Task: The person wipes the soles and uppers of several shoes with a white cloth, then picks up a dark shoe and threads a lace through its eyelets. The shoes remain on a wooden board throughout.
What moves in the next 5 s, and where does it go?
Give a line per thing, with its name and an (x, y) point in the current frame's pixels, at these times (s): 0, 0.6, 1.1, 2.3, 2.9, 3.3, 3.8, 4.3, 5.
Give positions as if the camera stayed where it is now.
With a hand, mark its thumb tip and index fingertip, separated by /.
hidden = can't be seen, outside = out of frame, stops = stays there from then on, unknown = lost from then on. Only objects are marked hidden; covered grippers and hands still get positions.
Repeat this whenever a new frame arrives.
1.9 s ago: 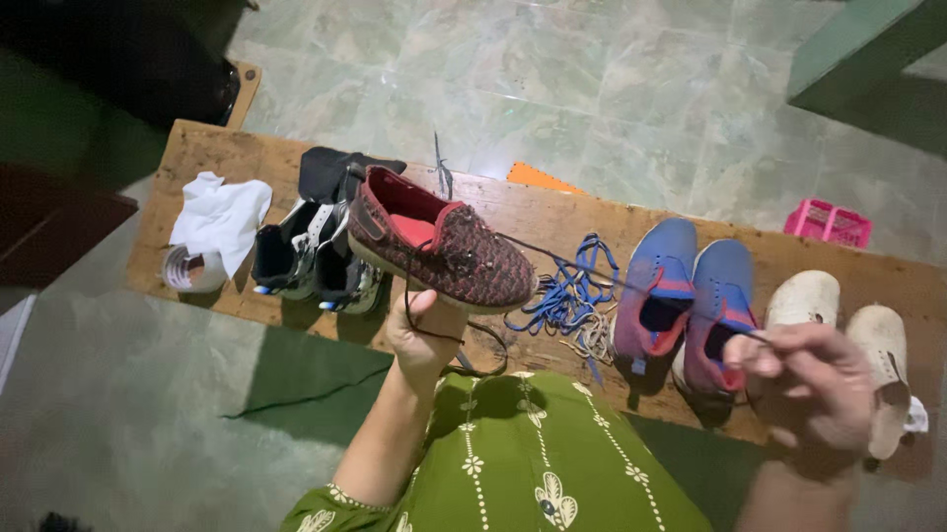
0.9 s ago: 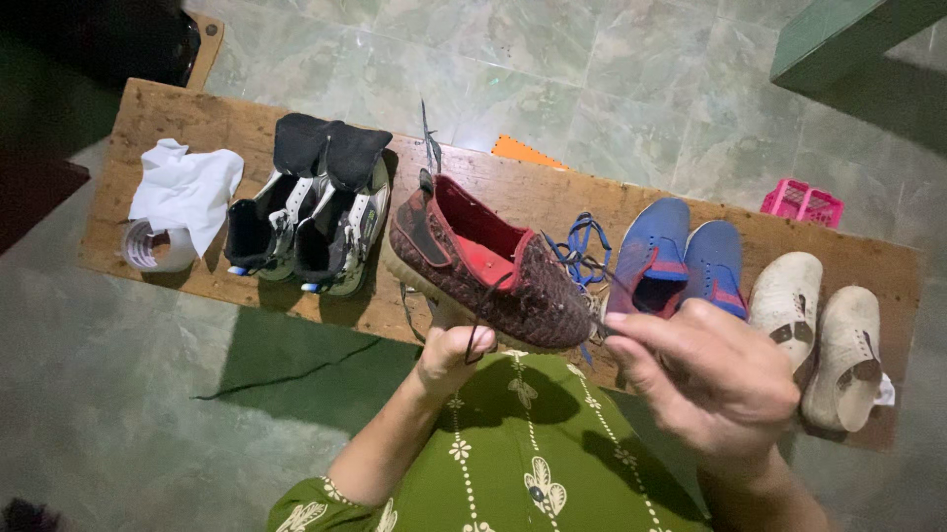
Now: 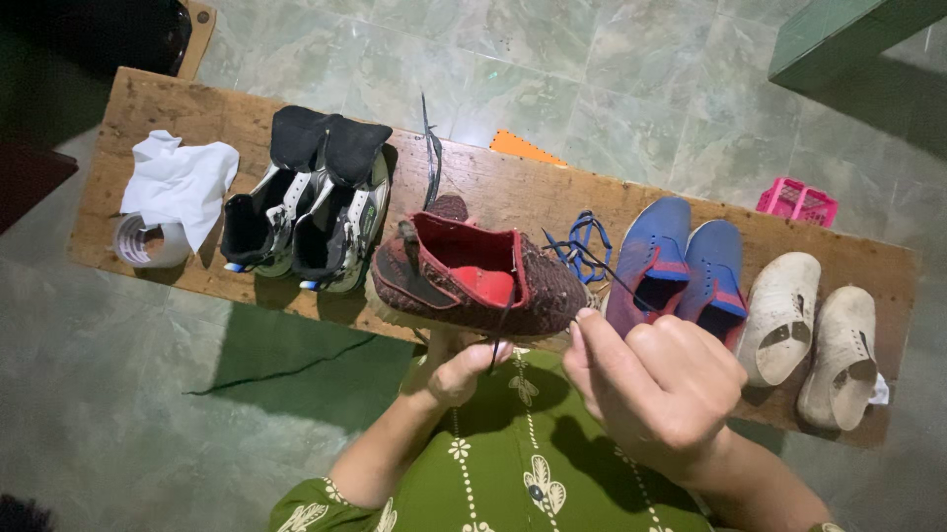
maroon knit shoe with red lining: (476, 281) (473, 282) (519, 281) (518, 319) (517, 295) (522, 293) (512, 284) (536, 316) (533, 323)
dark brown shoelace: (536, 254) (510, 297) (538, 262) (498, 266) (517, 214) (483, 240) (522, 238) (544, 303) (551, 319)
left hand: (493, 352)/(518, 327) (495, 352)/(501, 281) (501, 338)/(510, 328) (511, 293)/(494, 218) (491, 268)/(519, 235) (484, 249)/(546, 256) (523, 313)/(482, 249) (551, 340)/(495, 288) (536, 355)/(491, 281)
right hand: (581, 330)/(588, 317) (549, 325)/(566, 295) (555, 337)/(585, 244) (569, 256)/(538, 279) (649, 277)/(656, 253) (604, 271)/(611, 242) (542, 306)/(532, 294) (545, 329)/(537, 319) (544, 343)/(534, 336)

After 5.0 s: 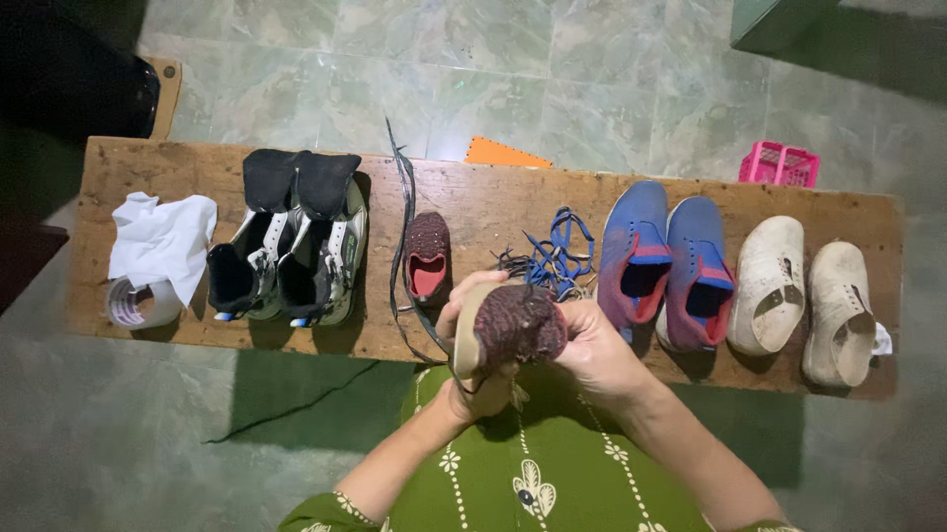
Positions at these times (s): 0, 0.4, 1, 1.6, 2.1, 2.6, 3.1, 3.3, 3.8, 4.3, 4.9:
maroon knit shoe with red lining: (509, 325) (513, 319) (499, 322) (521, 329) (514, 297) (521, 267) (521, 257) (519, 261) (504, 270) (507, 274) (513, 274)
dark brown shoelace: (525, 318) (526, 319) (520, 334) (496, 302) (481, 253) (485, 247) (490, 241) (492, 236) (482, 257) stops
left hand: (514, 357)/(458, 291) (519, 353)/(465, 295) (490, 354)/(502, 277) (481, 295)/(535, 289) (486, 255)/(537, 272) (500, 313)/(479, 278) (508, 297)/(527, 277) (508, 291)/(516, 278) (506, 297)/(506, 288) (511, 307)/(511, 294) (516, 310)/(516, 291)
right hand: (525, 342)/(514, 337) (527, 333)/(515, 323) (567, 338)/(557, 333) (561, 299)/(549, 276) (546, 285)/(536, 266) (553, 267)/(549, 257) (537, 290)/(539, 275) (525, 303)/(531, 286) (538, 297)/(540, 282) stops

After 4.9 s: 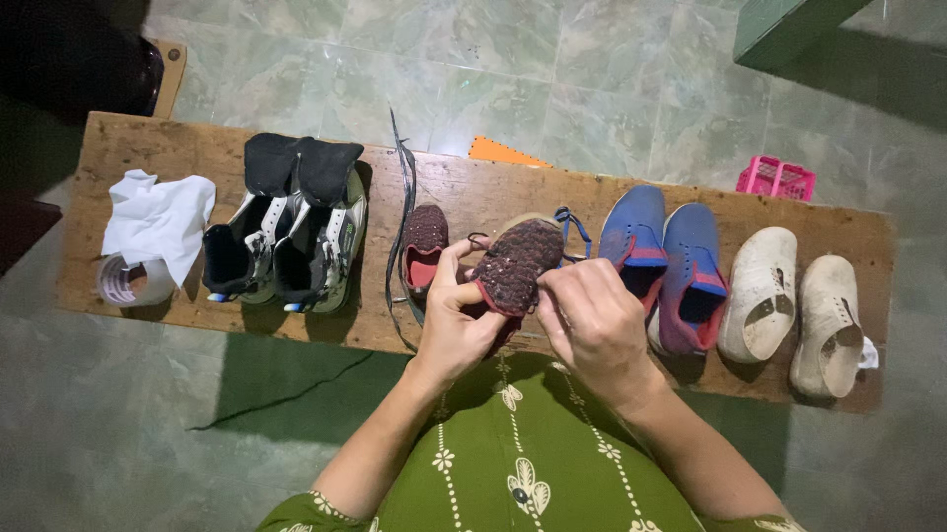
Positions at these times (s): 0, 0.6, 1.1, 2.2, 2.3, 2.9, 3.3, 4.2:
dark brown shoelace: (488, 248) (485, 244) (482, 247) (491, 252) (491, 249) (500, 251) (500, 228) (472, 315)
left hand: (518, 305)/(518, 285) (517, 302)/(522, 288) (522, 314)/(522, 294) (509, 316)/(524, 311) (511, 316)/(522, 301) (512, 314)/(519, 284) (492, 311)/(497, 282) (444, 313)/(437, 308)
right hand: (543, 294)/(546, 280) (544, 291)/(546, 277) (539, 292)/(558, 265) (531, 310)/(535, 271) (528, 311)/(534, 271) (567, 275)/(556, 256) (572, 256)/(563, 250) (568, 313)/(553, 241)

